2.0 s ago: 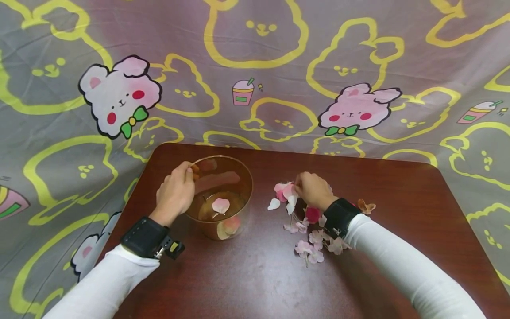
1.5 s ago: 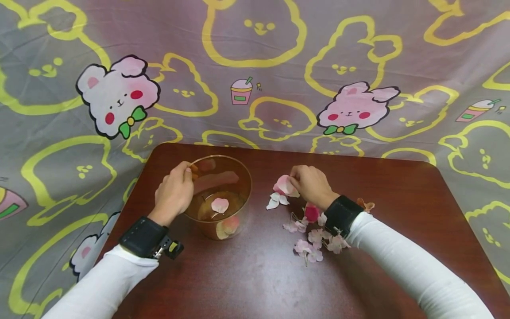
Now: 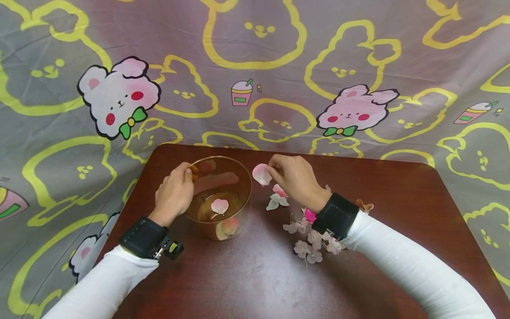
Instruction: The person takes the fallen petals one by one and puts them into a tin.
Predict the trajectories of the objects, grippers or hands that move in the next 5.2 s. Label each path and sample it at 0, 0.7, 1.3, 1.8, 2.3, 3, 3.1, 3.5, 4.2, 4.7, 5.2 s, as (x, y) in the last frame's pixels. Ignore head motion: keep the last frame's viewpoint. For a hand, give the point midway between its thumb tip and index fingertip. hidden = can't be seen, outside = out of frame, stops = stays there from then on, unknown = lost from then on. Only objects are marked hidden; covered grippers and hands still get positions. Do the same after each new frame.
pale pink round petal: (261, 174) (247, 174) (228, 203) stops
pale pink folded petal: hidden hidden hidden hidden hidden (306, 188) (306, 188) (305, 187) (305, 186) (305, 181) (302, 175)
right hand: (256, 169) (244, 169) (237, 176) (253, 172) (270, 171) (288, 172) (291, 173) (293, 182) (296, 189) (297, 182) (294, 176)

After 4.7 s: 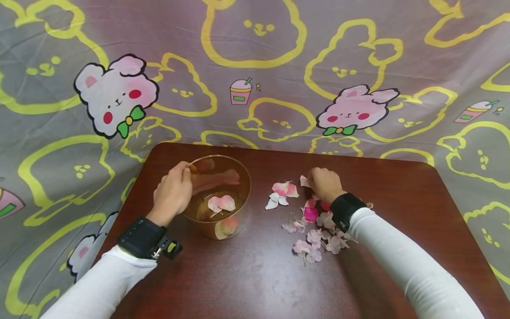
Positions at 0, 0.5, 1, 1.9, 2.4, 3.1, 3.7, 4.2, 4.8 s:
pale pink folded petal: (304, 181) (302, 174) (300, 169) (276, 171) (262, 175) (246, 178) (234, 190) hidden hidden
right hand: (296, 182) (293, 175) (290, 171) (267, 174) (255, 177) (240, 179) (228, 188) (231, 191) (244, 188)

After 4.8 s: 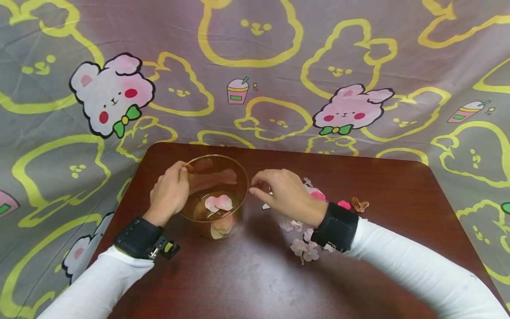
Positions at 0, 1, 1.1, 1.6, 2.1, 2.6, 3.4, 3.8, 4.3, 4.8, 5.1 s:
magenta petal: (307, 214) (307, 214) (307, 214) (307, 214) (306, 215) (306, 216) (306, 212) (303, 205) (293, 204) (280, 202) (272, 200)
right hand: (241, 188) (280, 193) (282, 194) (290, 200) (291, 209) (291, 210) (291, 205) (289, 200) (280, 198) (267, 196) (260, 195)

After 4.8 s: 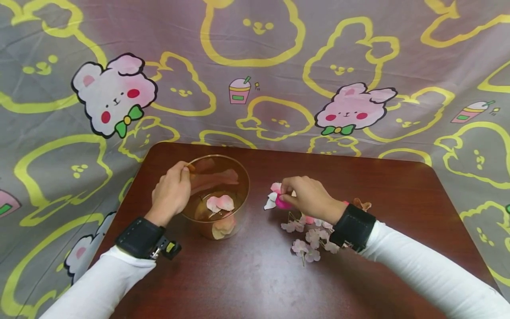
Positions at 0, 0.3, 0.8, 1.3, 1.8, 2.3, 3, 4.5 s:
magenta petal: (282, 202) (274, 200) (259, 196) (245, 195) (239, 193) hidden hidden hidden
right hand: (269, 197) (261, 195) (249, 191) (235, 189) (229, 186) (224, 186) (257, 182) (323, 187)

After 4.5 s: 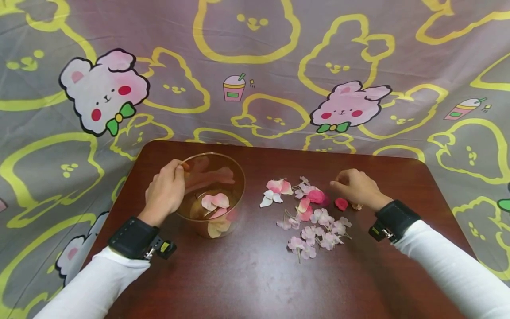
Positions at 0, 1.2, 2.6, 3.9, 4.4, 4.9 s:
dried brown petal: (356, 206) (353, 201) (310, 192) (241, 184) (227, 190) (218, 194)
right hand: (318, 184) (339, 199) (292, 193) (231, 185) (218, 193) (211, 197)

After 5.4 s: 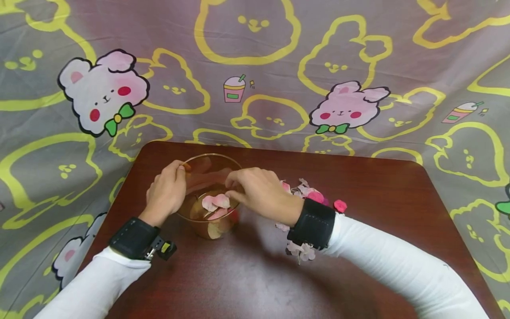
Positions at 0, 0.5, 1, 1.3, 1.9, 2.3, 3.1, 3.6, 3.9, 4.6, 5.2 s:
pink and cream petal with red tip: (285, 189) (285, 189) (285, 189) (285, 189) (285, 189) (284, 189) (280, 183) (280, 178) (279, 172) (267, 172) (254, 170)
right hand: (217, 190) (242, 169) (266, 174) (273, 178) (277, 189) (278, 188) (276, 182) (275, 178) (275, 174) (263, 172) (249, 170)

